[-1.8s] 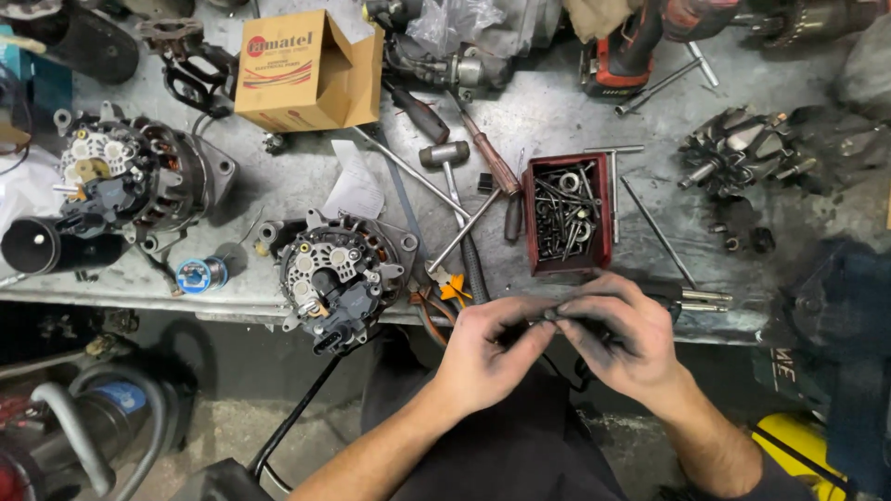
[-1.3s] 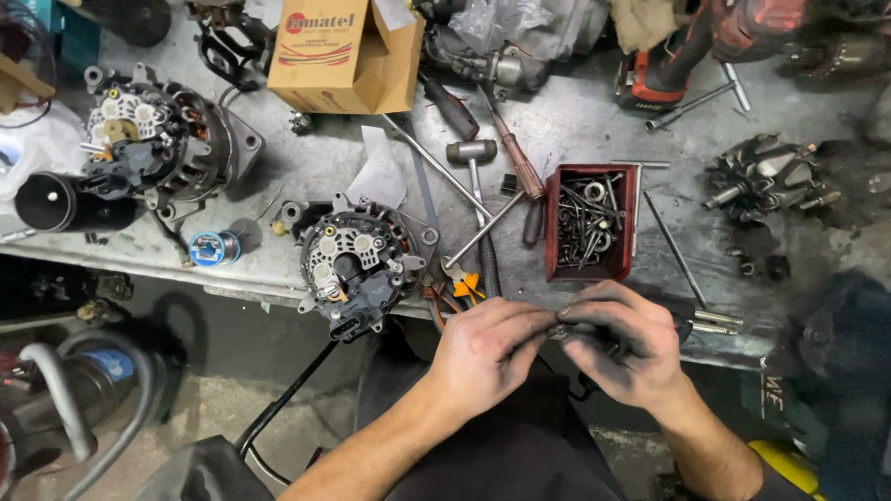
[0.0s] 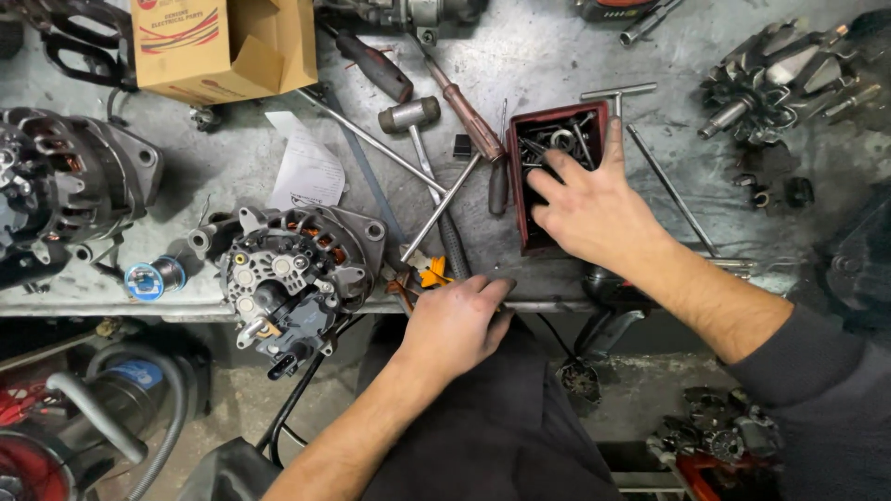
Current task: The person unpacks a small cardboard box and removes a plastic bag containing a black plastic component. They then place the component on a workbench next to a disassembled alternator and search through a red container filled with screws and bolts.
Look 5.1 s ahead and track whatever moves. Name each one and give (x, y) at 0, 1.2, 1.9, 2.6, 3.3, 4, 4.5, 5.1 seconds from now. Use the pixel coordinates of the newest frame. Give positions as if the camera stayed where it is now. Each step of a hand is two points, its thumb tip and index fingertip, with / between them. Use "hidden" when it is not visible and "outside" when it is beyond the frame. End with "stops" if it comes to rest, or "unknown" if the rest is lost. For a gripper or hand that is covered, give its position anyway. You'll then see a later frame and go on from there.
left hand: (506, 319)/(503, 288) (536, 304)/(549, 305) (519, 258)/(524, 210) (505, 254)/(521, 220) stops
right hand: (554, 221)/(561, 218) (566, 310)/(564, 283) (584, 249)/(572, 209) (563, 224)/(563, 203) (565, 219)/(565, 195) (564, 203)/(559, 193) (552, 198)/(557, 197) (578, 224)/(585, 200)

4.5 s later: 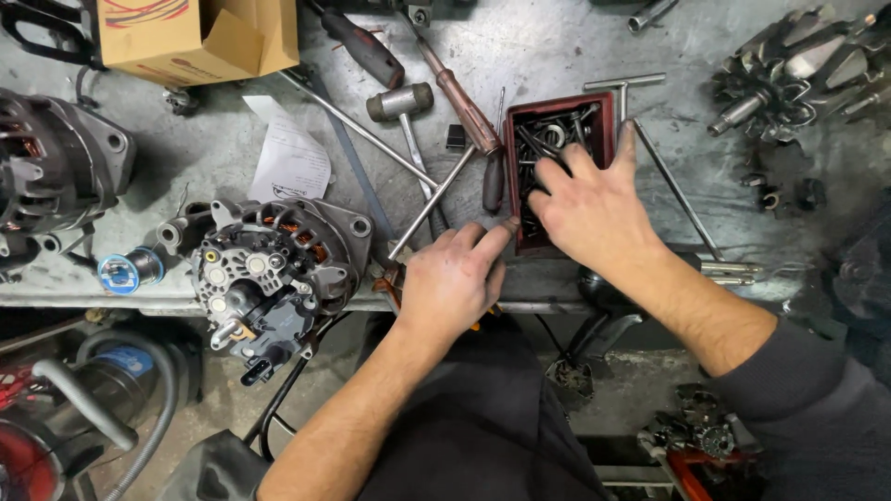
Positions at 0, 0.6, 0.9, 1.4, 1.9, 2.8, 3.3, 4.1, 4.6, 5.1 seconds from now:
red plastic container of screws and bolts: (562, 171) (562, 171) (562, 171) (562, 171) (562, 171) (562, 171) (569, 173) (570, 180) (550, 189) (550, 189)
small metal screw: hidden hidden hidden hidden hidden hidden hidden hidden (544, 274) (475, 319)
left hand: (496, 266)/(511, 225) (498, 269)/(513, 224) (500, 267)/(512, 225) (498, 266)/(512, 224) (500, 266)/(515, 223) (499, 268)/(513, 228) (501, 254)/(509, 233) (497, 258)/(509, 233) (530, 288)/(534, 262) (463, 327)/(465, 304)
right hand: (548, 206)/(553, 204) (574, 234)/(581, 209) (564, 211)/(560, 203) (570, 224)/(559, 205) (575, 222)/(566, 202) (578, 222)/(566, 201) (559, 209)/(567, 206) (563, 230)/(569, 200) (549, 278)/(563, 265) (495, 331)/(489, 309)

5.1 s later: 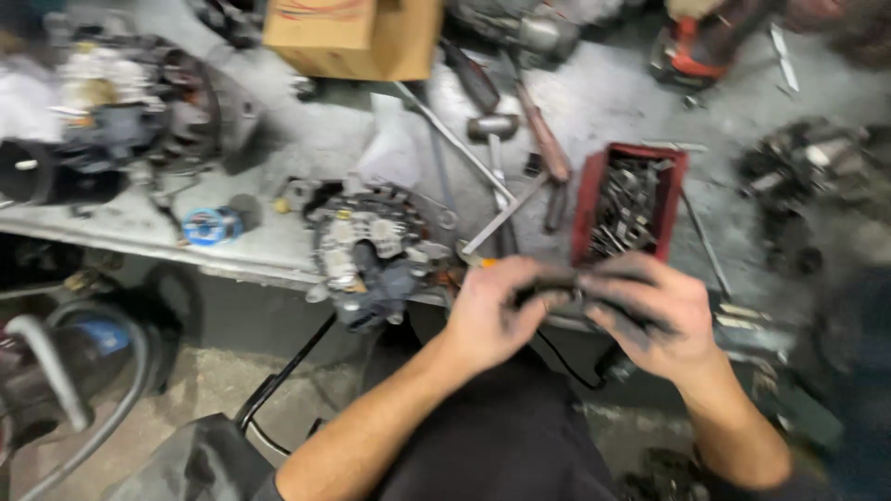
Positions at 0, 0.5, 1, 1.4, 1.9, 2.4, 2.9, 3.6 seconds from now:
small metal screw: (576, 291) (489, 281) (456, 266) (459, 265) (457, 252) (445, 251) (438, 254) (435, 257)
left hand: (562, 297)/(569, 277) (430, 342)/(383, 311) (416, 299)/(357, 249) (423, 303)/(336, 248) (430, 300)/(361, 259) (433, 300)/(369, 265) (436, 300)/(369, 262) (437, 302)/(379, 265)
right hand: (591, 304)/(597, 281) (493, 288)/(492, 281) (464, 272)/(477, 265) (462, 272)/(475, 257) (462, 257)/(474, 251) (448, 260)/(463, 242) (441, 267)/(450, 245) (442, 275)/(446, 256)

